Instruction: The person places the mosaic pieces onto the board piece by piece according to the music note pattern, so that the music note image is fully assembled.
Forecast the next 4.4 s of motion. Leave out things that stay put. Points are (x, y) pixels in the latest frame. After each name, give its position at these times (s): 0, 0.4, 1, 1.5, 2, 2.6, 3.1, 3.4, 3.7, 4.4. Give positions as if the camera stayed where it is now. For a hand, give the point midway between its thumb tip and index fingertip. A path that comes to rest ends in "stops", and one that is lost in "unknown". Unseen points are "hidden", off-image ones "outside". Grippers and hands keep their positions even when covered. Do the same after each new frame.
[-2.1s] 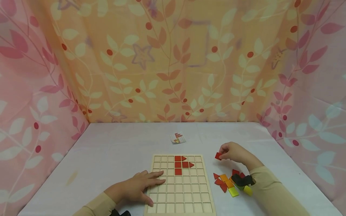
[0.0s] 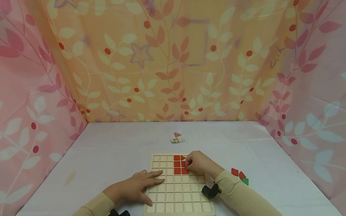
red square tile: (235, 172) (235, 172) (235, 172) (235, 172) (234, 170) (219, 161) (199, 163) (194, 168) (193, 170) (193, 171)
right hand: (186, 170) (195, 166) (224, 167) (235, 172) (234, 172) (219, 161) (201, 163) (195, 166) (194, 168) (193, 170)

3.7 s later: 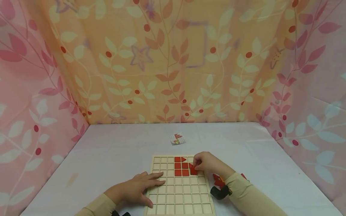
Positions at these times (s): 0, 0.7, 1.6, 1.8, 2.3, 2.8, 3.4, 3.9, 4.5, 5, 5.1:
red triangle tile: (216, 177) (216, 177) (216, 177) (216, 177) (215, 177) (213, 174) (203, 170) (199, 172) stops
right hand: (194, 170) (193, 171) (211, 172) (214, 176) (215, 178) (213, 174) (202, 170) (200, 172) stops

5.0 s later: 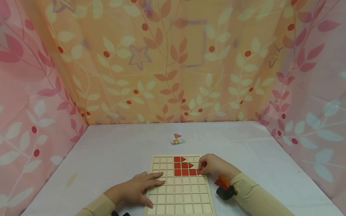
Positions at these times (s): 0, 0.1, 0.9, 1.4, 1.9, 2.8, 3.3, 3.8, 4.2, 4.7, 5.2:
orange square tile: (223, 178) (223, 178) (223, 178) (224, 177) (213, 167) (180, 173) (178, 179) stops
right hand: (200, 173) (201, 173) (223, 177) (225, 178) (214, 167) (181, 172) (178, 177) (178, 179) (184, 174) (209, 170) (230, 178)

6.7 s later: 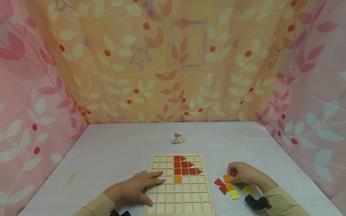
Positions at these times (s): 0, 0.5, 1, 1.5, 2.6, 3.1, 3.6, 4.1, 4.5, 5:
orange square tile: (227, 179) (222, 177) (200, 175) (183, 177) (178, 187) stops
orange square tile: (229, 187) (229, 187) (229, 187) (229, 187) (229, 187) (229, 187) (229, 187) (228, 187) (230, 188) (219, 177)
right hand: (231, 181) (224, 176) (202, 174) (185, 177) (181, 185) (195, 175) (221, 179) (229, 187) (230, 188) (220, 177)

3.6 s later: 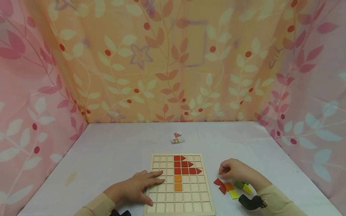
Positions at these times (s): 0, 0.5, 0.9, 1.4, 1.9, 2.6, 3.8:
orange square tile: (229, 187) (228, 186) (230, 187) (219, 177) (195, 177) (178, 193) (179, 196)
right hand: (221, 178) (229, 187) (230, 188) (220, 177) (195, 177) (179, 192) (189, 185)

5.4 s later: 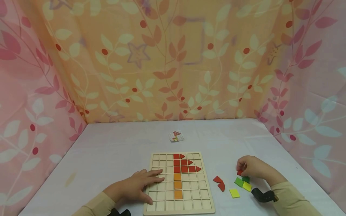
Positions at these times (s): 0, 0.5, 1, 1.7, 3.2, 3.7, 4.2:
red quarter-circle tile: (240, 172) (240, 171) (231, 167) (206, 169) (180, 201) (179, 204) (178, 203)
right hand: (240, 175) (241, 176) (230, 170) (205, 170) (177, 204) stops

